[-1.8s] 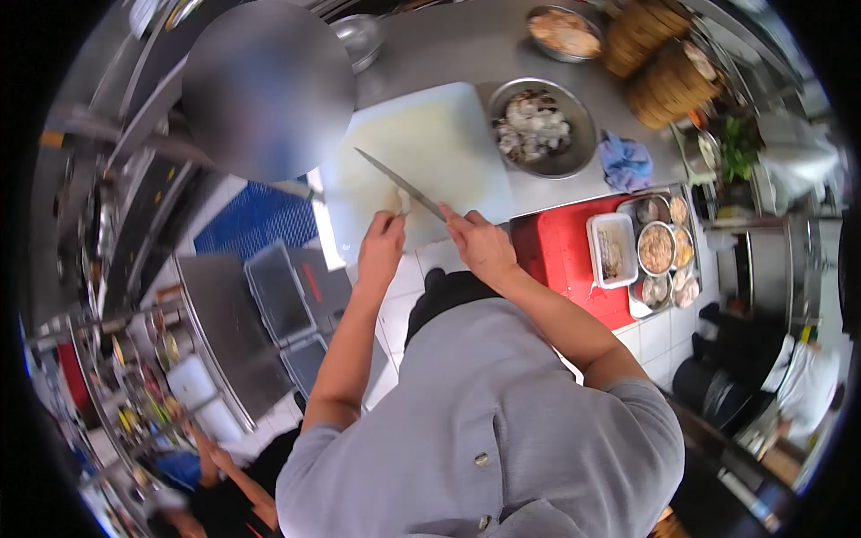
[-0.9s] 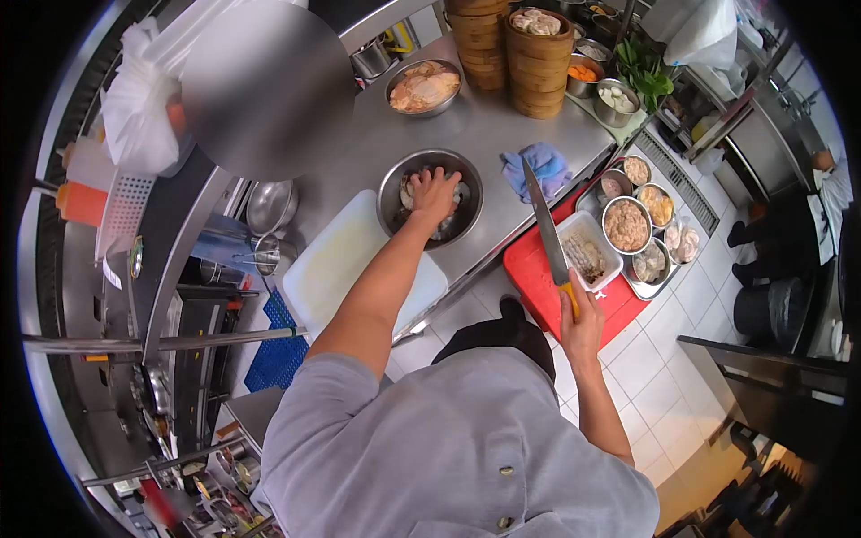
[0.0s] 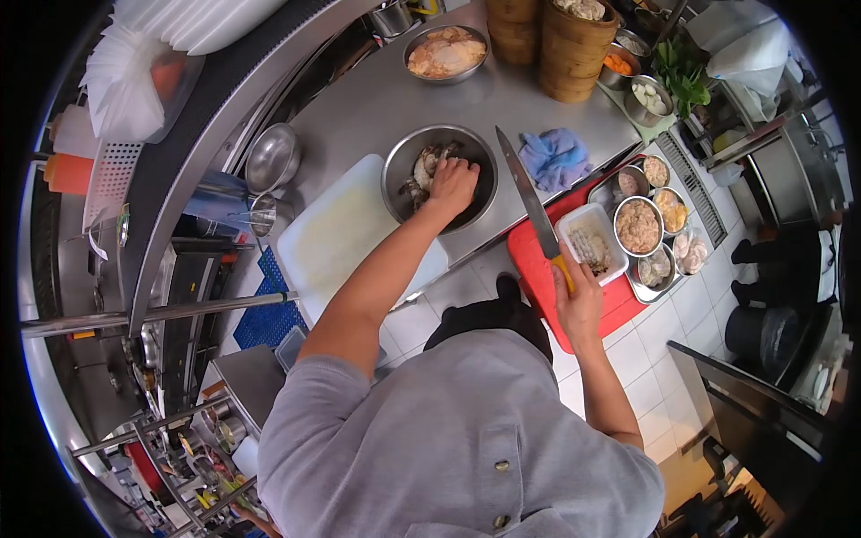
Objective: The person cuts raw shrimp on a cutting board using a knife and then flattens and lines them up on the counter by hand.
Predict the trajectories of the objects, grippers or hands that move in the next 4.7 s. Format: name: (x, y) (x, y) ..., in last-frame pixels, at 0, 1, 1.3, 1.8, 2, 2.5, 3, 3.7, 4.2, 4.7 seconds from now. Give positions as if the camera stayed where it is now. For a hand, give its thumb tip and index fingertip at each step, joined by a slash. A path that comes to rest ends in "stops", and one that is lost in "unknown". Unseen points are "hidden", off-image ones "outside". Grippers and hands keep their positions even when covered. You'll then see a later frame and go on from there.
yellow-handled chef's knife: (537, 215) (407, 283) (388, 260) (401, 276) (413, 294) (422, 288) (344, 299) (357, 302) (357, 306) (379, 308)
raw shrimp: hidden (346, 262) (353, 262) (352, 263) (353, 262) (353, 270) (339, 300) (338, 301) (341, 295) (342, 296)
left hand: (470, 189)/(469, 174) (322, 251)/(325, 244) (348, 263)/(349, 258) (348, 264)/(351, 259) (351, 264)/(353, 260) (358, 284)/(352, 280) (332, 309)/(332, 303) (334, 309)/(331, 305) (336, 310)/(334, 308) (356, 309)/(354, 310)
right hand: (557, 269)/(564, 240) (435, 302)/(429, 283) (409, 268)/(408, 252) (421, 285)/(418, 268) (433, 307)/(430, 289) (456, 313)/(446, 291) (393, 310)/(369, 297) (399, 310)/(378, 300) (396, 312)/(373, 302) (419, 324)/(398, 311)

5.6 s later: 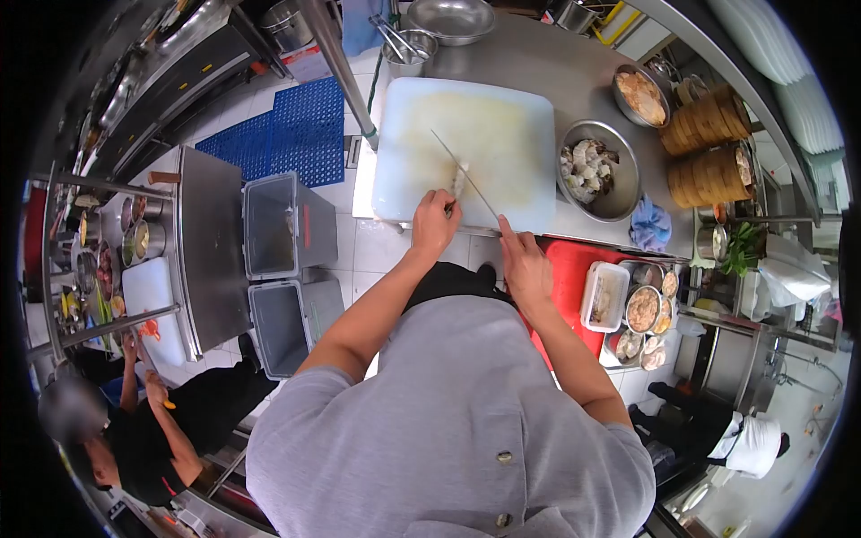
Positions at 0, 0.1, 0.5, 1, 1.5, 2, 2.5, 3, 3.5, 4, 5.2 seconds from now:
yellow-handled chef's knife: (480, 195) (479, 190) (540, 184) (661, 275) (661, 292) (655, 258) (653, 272) (653, 273) (650, 262) (641, 268) (548, 230)
raw shrimp: (459, 182) (460, 182) (479, 173) (615, 176) hidden hidden hidden hidden hidden hidden hidden
raw shrimp: hidden hidden hidden hidden hidden hidden hidden hidden hidden (588, 172) (494, 166)
left hand: (456, 204)/(449, 204) (456, 204)/(449, 204) (483, 172)/(477, 168) (611, 183)/(622, 166) (602, 167)/(614, 154) (613, 163)/(612, 158) (595, 174)/(595, 160) (603, 169)/(611, 161) (587, 159)/(585, 138) (581, 183)/(590, 176) (487, 173)/(495, 158)
right hand: (504, 245)/(502, 218) (499, 238)/(498, 212) (545, 233)/(554, 208) (640, 315)/(660, 304) (641, 329)/(658, 319) (642, 301)/(659, 287) (635, 315)/(652, 303) (636, 316)/(653, 304) (637, 305)/(654, 291) (629, 310)/(643, 296) (558, 267)/(565, 246)

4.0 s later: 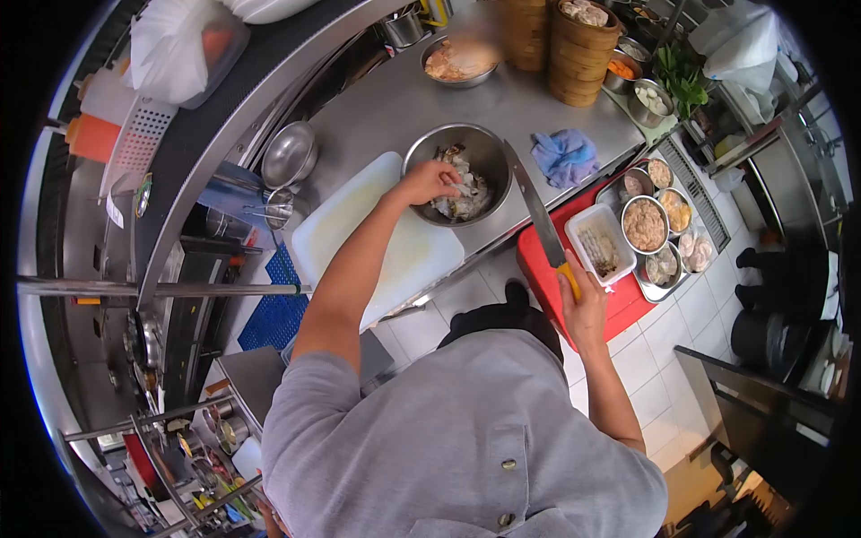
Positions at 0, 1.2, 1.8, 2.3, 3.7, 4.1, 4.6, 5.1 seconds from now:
yellow-handled chef's knife: (543, 227) (436, 270) (423, 263) (448, 297) (369, 286) (373, 289) (371, 297) (389, 297)
raw shrimp: (451, 182) (376, 250) (378, 249) (386, 256) (358, 290) stops
left hand: (451, 196)/(456, 182) (376, 259)/(373, 244) (373, 250)/(376, 246) (378, 247)/(377, 248) (350, 302)/(351, 297) (350, 305)/(349, 300) (352, 311)/(352, 309) (368, 307)/(364, 308)
right hand: (563, 277)/(569, 251) (467, 292)/(461, 270) (443, 272)/(440, 258) (475, 315)/(469, 296) (415, 294)/(393, 283) (419, 293)/(395, 284) (414, 295)/(388, 290) (443, 306)/(416, 295)

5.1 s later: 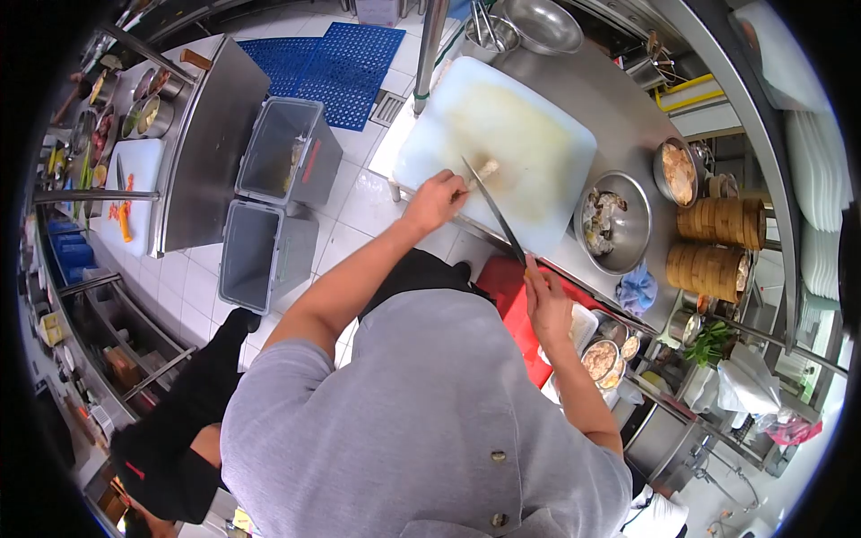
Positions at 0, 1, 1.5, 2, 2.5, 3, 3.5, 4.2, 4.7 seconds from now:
yellow-handled chef's knife: (502, 222) (508, 192) (509, 173) (648, 289) (639, 334) (651, 322) (634, 332) (638, 323) (634, 334)
left hand: (464, 196)/(460, 193) (477, 200)/(475, 197) (483, 196)/(481, 195) (632, 219)/(632, 213) (609, 212)/(621, 214) (626, 210)/(627, 208) (601, 208)/(608, 205) (587, 209)/(595, 204) (613, 214)/(619, 208)
right hand: (527, 282)/(530, 255) (521, 251)/(527, 226) (513, 215)/(520, 192) (618, 328)/(642, 318) (606, 366)/(627, 362) (622, 356)/(642, 349) (604, 366)/(623, 359) (609, 357)/(629, 351) (605, 364)/(626, 360)

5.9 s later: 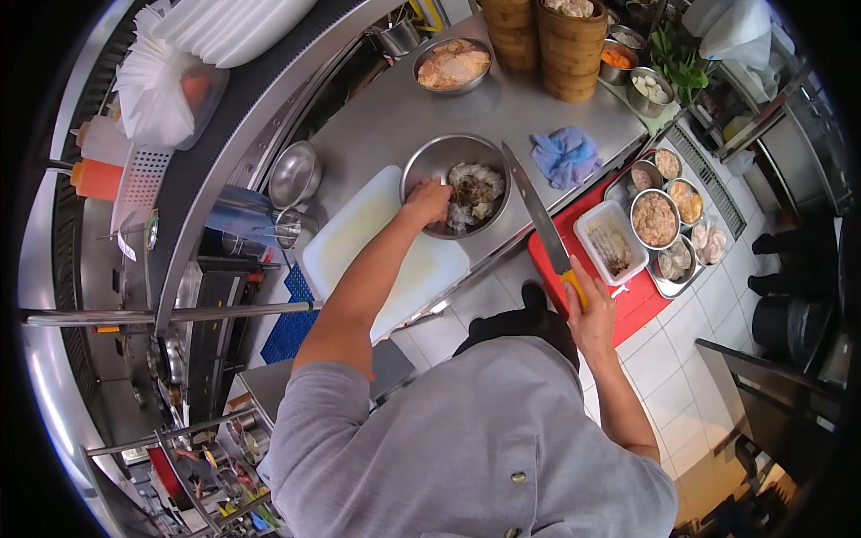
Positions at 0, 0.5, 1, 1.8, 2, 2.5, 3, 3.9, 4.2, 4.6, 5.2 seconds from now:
yellow-handled chef's knife: (546, 230) (555, 231) (526, 246) (435, 288) (423, 277) (440, 309) (466, 300) (364, 304) (386, 302) (383, 310) (385, 322)
raw shrimp: hidden hidden (451, 191) (384, 273) (383, 274) (387, 274) (383, 280) (365, 306) stops
left hand: (442, 216)/(444, 197) (432, 200)/(438, 186) (442, 198)/(444, 184) (382, 279)/(380, 267) (379, 277)/(381, 269) (383, 277)/(382, 272) (386, 291)/(378, 290) (358, 322)/(358, 310) (357, 323)/(357, 315) (359, 329)/(360, 320) (363, 329)/(361, 327)
right hand: (570, 286)/(576, 256) (575, 287)/(583, 258) (551, 297)/(555, 266) (456, 303)/(454, 288) (439, 287)/(439, 272) (461, 327)/(459, 307) (492, 327)/(488, 307) (407, 312)/(387, 299) (429, 308)/(409, 296) (422, 316)/(402, 304) (426, 327)/(407, 317)

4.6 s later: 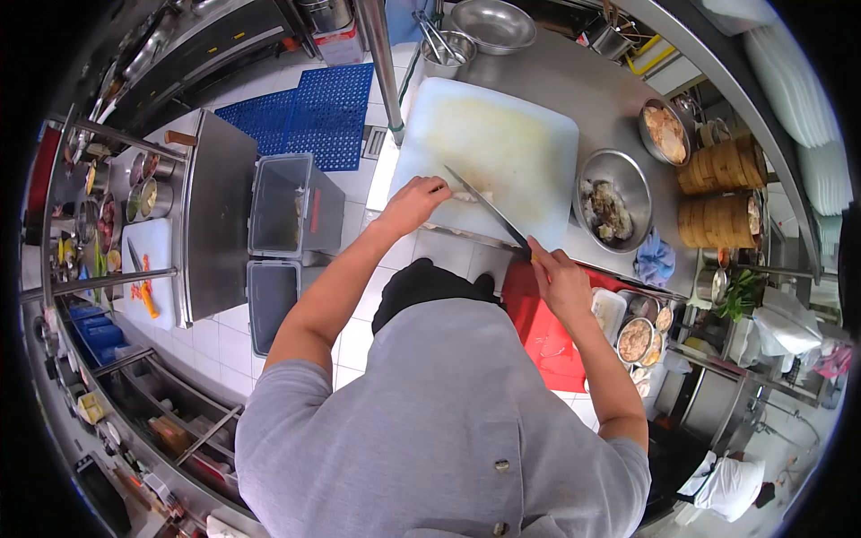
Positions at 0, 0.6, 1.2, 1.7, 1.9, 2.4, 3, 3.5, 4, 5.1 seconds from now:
yellow-handled chef's knife: (502, 221) (485, 228) (489, 215) (491, 201) (499, 209) (536, 184) (648, 290) (648, 298) (641, 288) (641, 289)
raw shrimp: (470, 195) (470, 195) (474, 192) (477, 192) (478, 193) (493, 192) hidden hidden hidden hidden
left hand: (433, 200)/(445, 195) (439, 206)/(438, 202) (468, 223)/(466, 220) (468, 223)/(467, 220) (468, 224)/(468, 220) (491, 202)/(493, 196) (596, 190)/(602, 187) (611, 178)/(608, 178) (581, 215)/(595, 210) (643, 186)/(645, 179)
right hand: (534, 263)/(529, 238) (522, 273)/(517, 249) (511, 270)/(512, 245) (512, 260)/(513, 234) (518, 259)/(519, 233) (544, 239)/(553, 214) (628, 331)/(648, 318) (625, 339)/(646, 326) (623, 330)/(644, 316) (623, 329)/(642, 316)

